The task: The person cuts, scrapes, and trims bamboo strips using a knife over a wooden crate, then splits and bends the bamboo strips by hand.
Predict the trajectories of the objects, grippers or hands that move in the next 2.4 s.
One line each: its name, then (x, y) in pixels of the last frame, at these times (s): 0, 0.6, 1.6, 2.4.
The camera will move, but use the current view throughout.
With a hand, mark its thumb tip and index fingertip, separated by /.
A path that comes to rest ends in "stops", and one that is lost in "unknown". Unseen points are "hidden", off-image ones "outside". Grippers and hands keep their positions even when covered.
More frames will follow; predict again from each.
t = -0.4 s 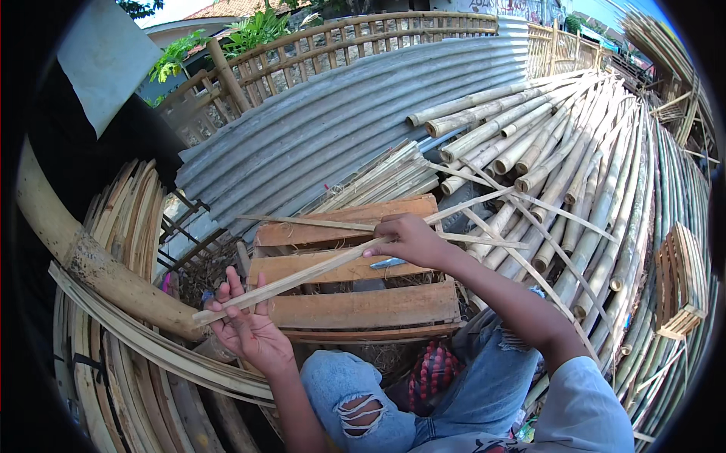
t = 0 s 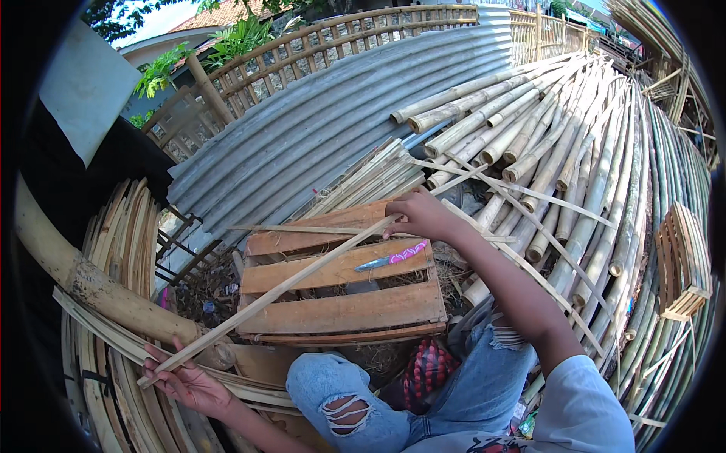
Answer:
long thin bamboo strip: (323, 260) (278, 250) (298, 90) (274, 160)
left hand: (158, 373)/(144, 360) (96, 316)/(86, 291) (345, 204)/(341, 186) (299, 206)/(288, 196)
right hand: (387, 236)/(395, 217) (463, 203)/(464, 193) (382, 191)/(381, 171) (357, 283)/(360, 264)

